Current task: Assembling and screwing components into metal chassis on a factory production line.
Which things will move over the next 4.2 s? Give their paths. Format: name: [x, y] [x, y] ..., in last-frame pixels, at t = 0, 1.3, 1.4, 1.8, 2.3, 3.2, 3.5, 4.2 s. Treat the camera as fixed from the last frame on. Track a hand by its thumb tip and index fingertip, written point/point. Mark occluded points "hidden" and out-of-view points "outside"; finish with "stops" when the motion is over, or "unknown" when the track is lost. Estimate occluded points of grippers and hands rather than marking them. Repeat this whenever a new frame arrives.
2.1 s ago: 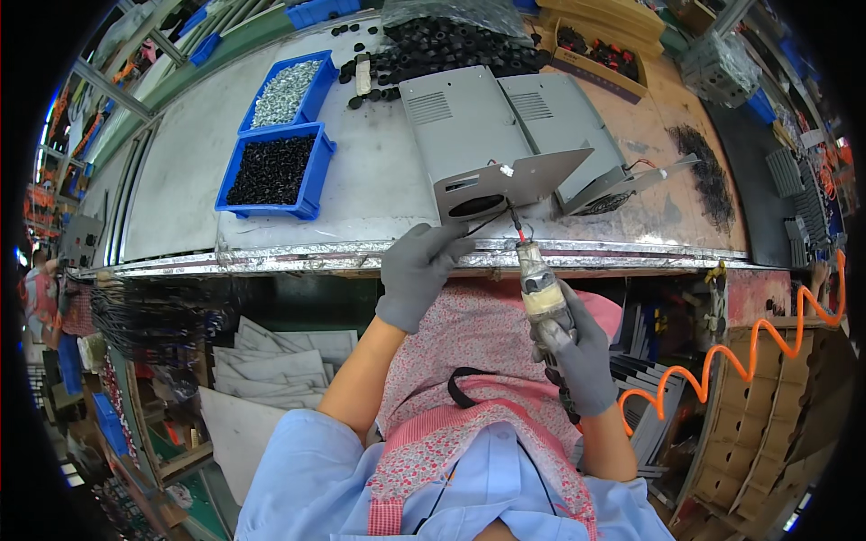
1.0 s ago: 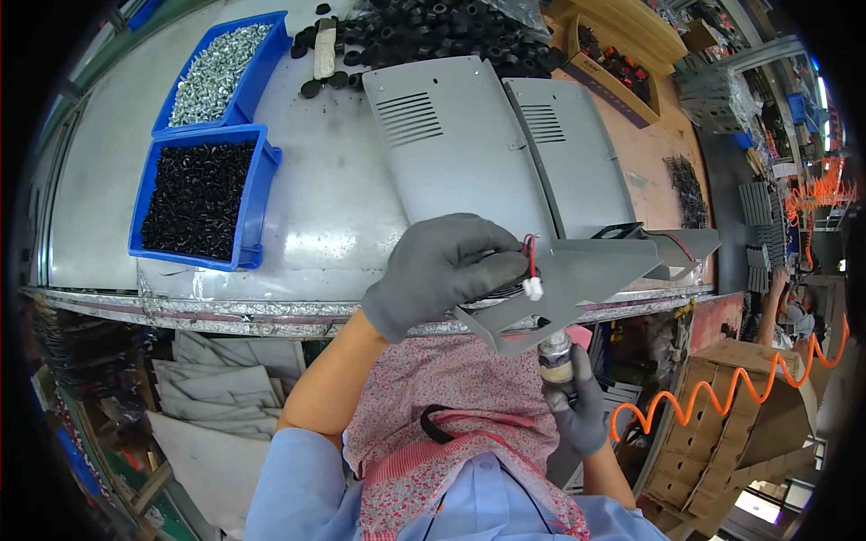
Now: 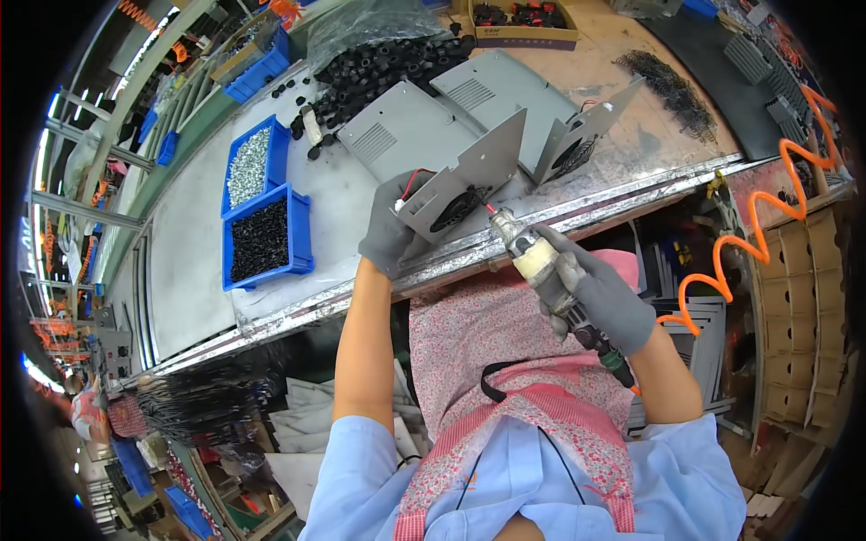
pneumatic screwdriver with taped body: [537, 264] [501, 317] [501, 317] [497, 322] [504, 321] [509, 302] [502, 302] [506, 314]
left hand: [436, 196]/[444, 184] [408, 262]/[416, 248] [408, 264]/[419, 249] [402, 255]/[425, 261] [407, 267]/[423, 254] [459, 233]/[450, 196] [458, 233]/[440, 213] [371, 241]/[399, 232]
right hand: [559, 257]/[540, 232] [520, 338]/[505, 286] [519, 339]/[504, 287] [515, 343]/[500, 292] [522, 341]/[508, 287] [525, 318]/[513, 272] [519, 307]/[505, 276] [523, 328]/[511, 288]

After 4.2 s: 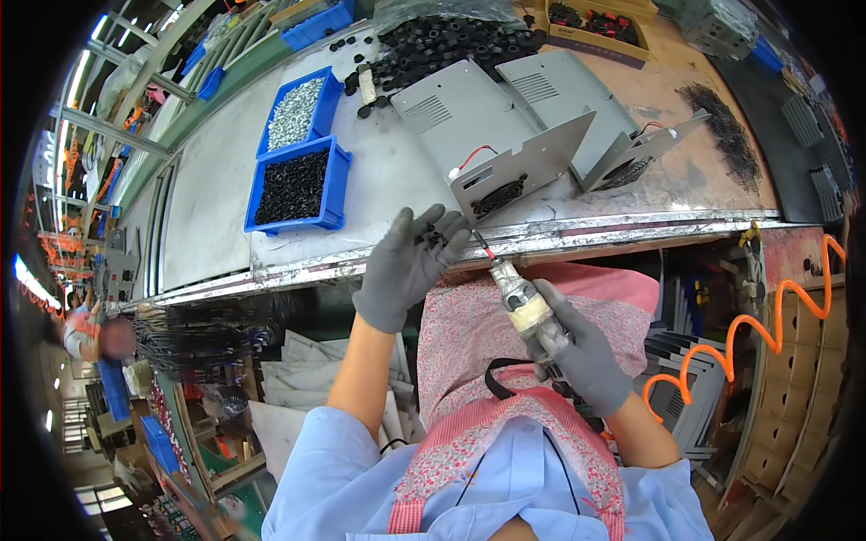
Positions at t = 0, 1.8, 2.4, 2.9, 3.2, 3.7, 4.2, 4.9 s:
pneumatic screwdriver with taped body: [529, 312] [519, 291] [519, 314] stops
handful of small black screws: [430, 239] hidden hidden hidden hidden hidden [447, 263] [457, 272]
left hand: [408, 211]/[438, 208] [442, 197]/[465, 214] [430, 233]/[453, 221] [437, 241]/[449, 221] [441, 248]/[448, 221] [437, 241]/[455, 222] [442, 243]/[456, 214] [436, 243]/[466, 236]
right hand: [543, 330]/[538, 288] [528, 308]/[532, 266] [531, 336]/[531, 288] [531, 339]/[532, 290] [532, 341]/[533, 291] [531, 343]/[534, 292] [524, 344]/[523, 297] [528, 343]/[528, 292]

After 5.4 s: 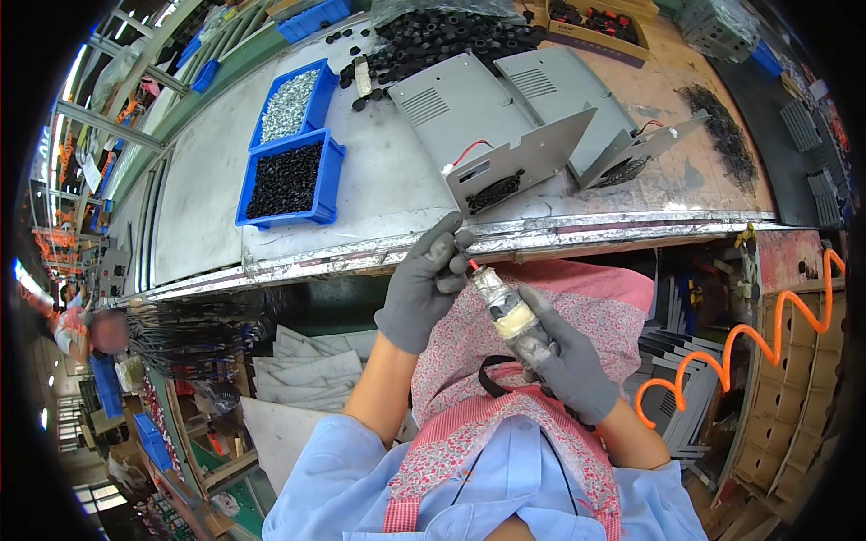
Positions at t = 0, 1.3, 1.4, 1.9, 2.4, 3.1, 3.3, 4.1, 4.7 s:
pneumatic screwdriver with taped body: [514, 321] [534, 313] [552, 300] [559, 270] [563, 280] [559, 311] [567, 313] [562, 311] [583, 305]
grey metal chassis with fan: [487, 131] [487, 131] [487, 131] [483, 130] [457, 115] [444, 116] stops
left hand: [440, 236]/[454, 222] [445, 232]/[465, 236] [440, 224]/[448, 220] [485, 221]/[475, 196] [447, 202]/[432, 181] [474, 219]/[489, 200] [486, 223]/[501, 206] [504, 211]/[524, 220] [544, 215]/[550, 222]
right hand: [524, 345]/[525, 292] [548, 335]/[546, 286] [563, 320]/[563, 274] [571, 277]/[568, 251] [575, 288]/[569, 259] [571, 330]/[570, 280] [579, 335]/[578, 284] [575, 332]/[574, 284] [598, 327]/[597, 278]

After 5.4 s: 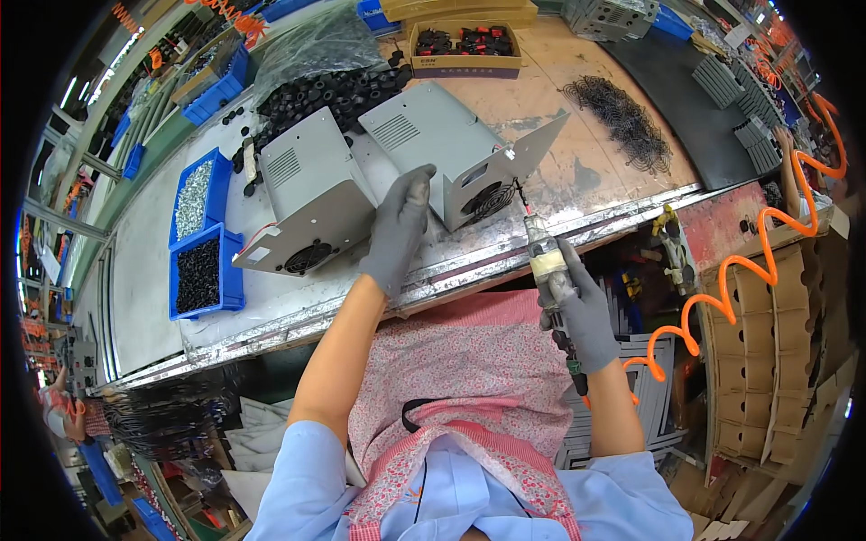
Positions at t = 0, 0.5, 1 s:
pneumatic screwdriver with taped body: [548, 265] [549, 269] [554, 302]
left hand: [427, 181]/[435, 182] [473, 177]/[489, 170] [491, 208]/[493, 210]
right hand: [553, 281]/[561, 245] [554, 285]/[561, 243] [560, 313]/[565, 276]

